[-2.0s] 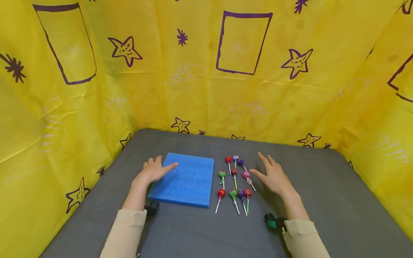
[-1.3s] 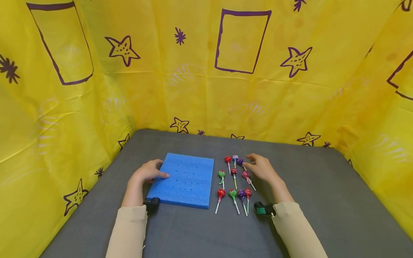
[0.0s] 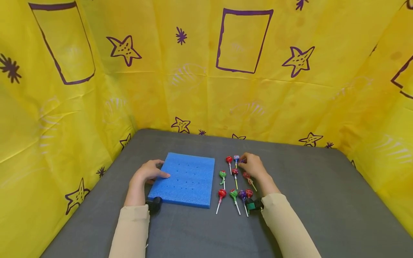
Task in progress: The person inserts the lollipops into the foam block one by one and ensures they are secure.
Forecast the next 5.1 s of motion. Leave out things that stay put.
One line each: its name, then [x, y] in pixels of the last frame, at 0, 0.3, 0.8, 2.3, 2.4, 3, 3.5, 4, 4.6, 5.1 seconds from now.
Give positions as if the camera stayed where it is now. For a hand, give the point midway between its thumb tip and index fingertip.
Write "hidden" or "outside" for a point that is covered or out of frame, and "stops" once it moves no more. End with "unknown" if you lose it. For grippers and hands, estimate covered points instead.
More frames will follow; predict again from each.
purple lollipop: [242, 163] [242, 162] [238, 154] [186, 154] [184, 154] [179, 155] stops
right hand: [238, 163] [239, 163] [231, 150] [182, 150] [180, 151] [175, 152] [174, 155] [175, 155] [177, 154] [186, 148]

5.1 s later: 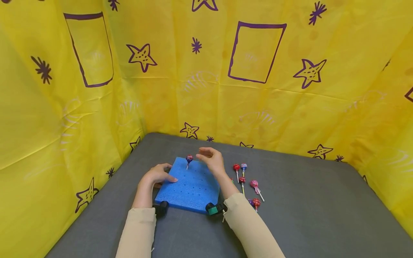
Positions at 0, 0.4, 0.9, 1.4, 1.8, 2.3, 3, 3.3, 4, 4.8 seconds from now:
blue and pink lollipop: [244, 168] [244, 168] [244, 168] [244, 168] [244, 169] [244, 169] [244, 169] [244, 169] [246, 164] [237, 155]
right hand: [196, 153] [219, 146] [240, 151] [244, 160] [242, 164] [242, 166] [241, 168] [241, 168] [244, 161] [233, 153]

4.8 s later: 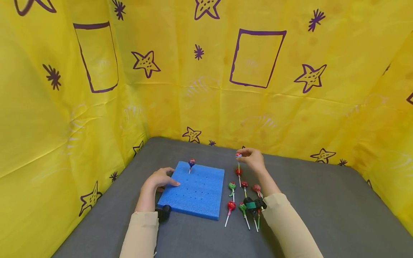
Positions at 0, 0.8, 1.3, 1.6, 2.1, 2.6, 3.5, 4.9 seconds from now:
blue and pink lollipop: [239, 158] [224, 158] [212, 161] [208, 162] [202, 163] [200, 165] stops
right hand: [235, 156] [220, 156] [208, 158] [204, 159] [198, 161] [196, 163] [195, 166] [212, 159]

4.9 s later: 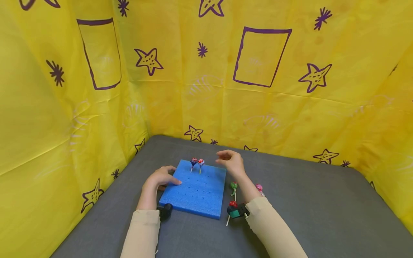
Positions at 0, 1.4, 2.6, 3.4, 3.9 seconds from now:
red lollipop: hidden [241, 174] [241, 174] [242, 168] [236, 163]
right hand: [215, 158] [239, 167] [237, 171] [238, 164] [233, 158]

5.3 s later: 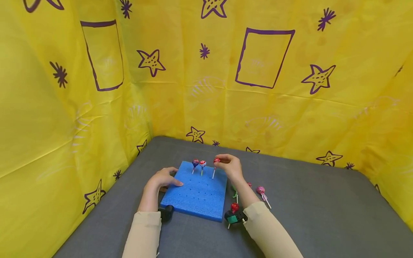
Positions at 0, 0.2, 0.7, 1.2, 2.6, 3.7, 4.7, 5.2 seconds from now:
right hand: [213, 161] [212, 161] [210, 163] [209, 166] [209, 166] [235, 160] [260, 176] [261, 183]

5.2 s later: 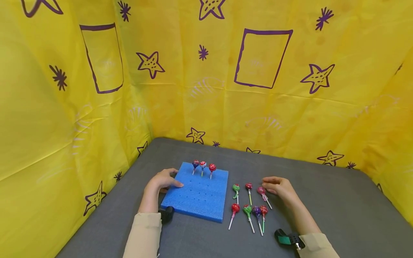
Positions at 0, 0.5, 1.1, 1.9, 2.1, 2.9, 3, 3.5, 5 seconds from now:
pink lollipop: [263, 193] [263, 194] [262, 194] [263, 191] [264, 188] [260, 179] [258, 178] [239, 173] [196, 171]
right hand: [261, 184] [258, 187] [258, 190] [259, 188] [259, 184] [257, 174] [255, 173] [236, 168] [192, 168]

